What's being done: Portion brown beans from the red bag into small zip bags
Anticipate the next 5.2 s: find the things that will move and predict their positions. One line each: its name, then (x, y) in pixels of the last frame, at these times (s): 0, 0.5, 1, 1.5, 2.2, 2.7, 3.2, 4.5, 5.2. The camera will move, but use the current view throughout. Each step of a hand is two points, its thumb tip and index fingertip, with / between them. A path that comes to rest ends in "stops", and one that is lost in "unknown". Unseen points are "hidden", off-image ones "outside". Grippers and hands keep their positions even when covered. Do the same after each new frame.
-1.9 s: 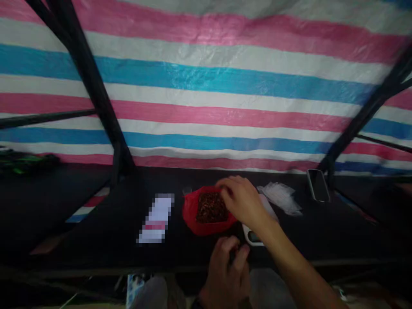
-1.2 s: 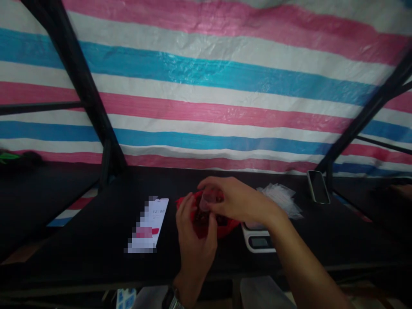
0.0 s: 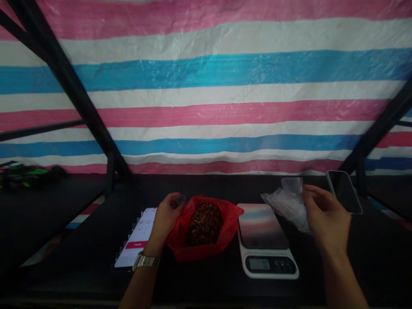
small clear plastic cup: (179, 201) (178, 202) (178, 202) (178, 202) (217, 215) (210, 218) (212, 216) (205, 208) (196, 199)
small clear zip bag: (293, 193) (220, 216) (198, 236) (158, 233) (184, 239) (184, 232) (177, 233) (201, 223) (190, 225)
left hand: (186, 200)/(182, 195) (232, 243)/(218, 191) (209, 244)/(204, 211) (162, 226)/(178, 211) (188, 234)/(191, 226) (189, 224)/(192, 220) (179, 230)/(180, 222) (202, 223)/(197, 210) (196, 220)/(185, 210)
right hand: (303, 191)/(302, 186) (229, 209)/(222, 206) (205, 221)/(201, 209) (178, 207)/(177, 198) (221, 219)/(215, 214) (208, 219)/(202, 213) (208, 221)/(205, 210) (210, 215)/(205, 194) (201, 207)/(198, 185)

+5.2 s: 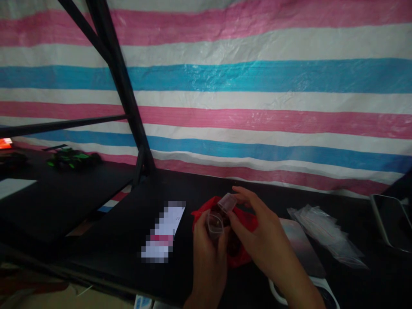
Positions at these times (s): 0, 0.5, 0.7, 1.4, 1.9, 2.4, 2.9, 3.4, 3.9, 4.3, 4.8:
small clear plastic cup: (227, 203) (226, 220) (222, 222) (228, 211) (221, 209) (226, 203) (226, 220) (222, 229) (228, 223) (239, 226) (239, 212)
small clear zip bag: (215, 228) (194, 228) (190, 228) (213, 226) (213, 228) (200, 231) (202, 235) (195, 232) (187, 235) (222, 250) (214, 231)
left hand: (222, 224)/(209, 212) (198, 221)/(193, 216) (195, 219)/(193, 215) (219, 225)/(211, 214) (219, 225)/(210, 213) (209, 225)/(196, 213) (209, 227)/(196, 221) (204, 232)/(197, 219) (197, 228)/(187, 219) (227, 253)/(216, 223) (218, 227)/(212, 217)
right hand: (232, 212)/(229, 188) (224, 218)/(220, 212) (220, 223)/(215, 220) (233, 208)/(227, 202) (228, 218)/(220, 202) (230, 210)/(226, 194) (225, 219)/(220, 213) (217, 227)/(214, 231) (225, 218)/(219, 218) (237, 225)/(234, 222) (238, 212)/(235, 204)

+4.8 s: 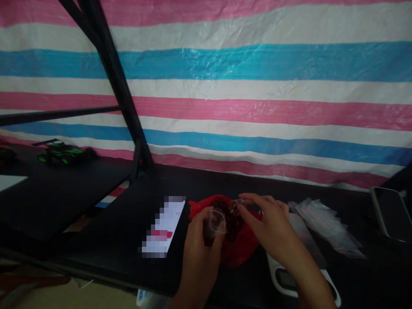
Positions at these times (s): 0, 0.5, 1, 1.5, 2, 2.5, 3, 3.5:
small clear plastic cup: (241, 206) (221, 210) (222, 207) (224, 213) (223, 218) (224, 204) (222, 202) (227, 212)
small clear zip bag: (216, 226) (215, 227) (196, 223) (193, 225) (189, 221) (216, 223) (213, 221) (206, 231)
left hand: (220, 222)/(213, 211) (222, 226)/(213, 209) (204, 216)/(194, 208) (201, 213)/(199, 213) (195, 208)/(194, 208) (221, 218)/(215, 209) (219, 217)/(208, 206) (201, 212)/(205, 203)
right hand: (239, 206)/(236, 198) (227, 219)/(219, 199) (226, 214)/(220, 204) (222, 214)/(219, 210) (217, 216)/(213, 215) (229, 205)/(227, 193) (226, 208)/(223, 191) (225, 213)/(219, 206)

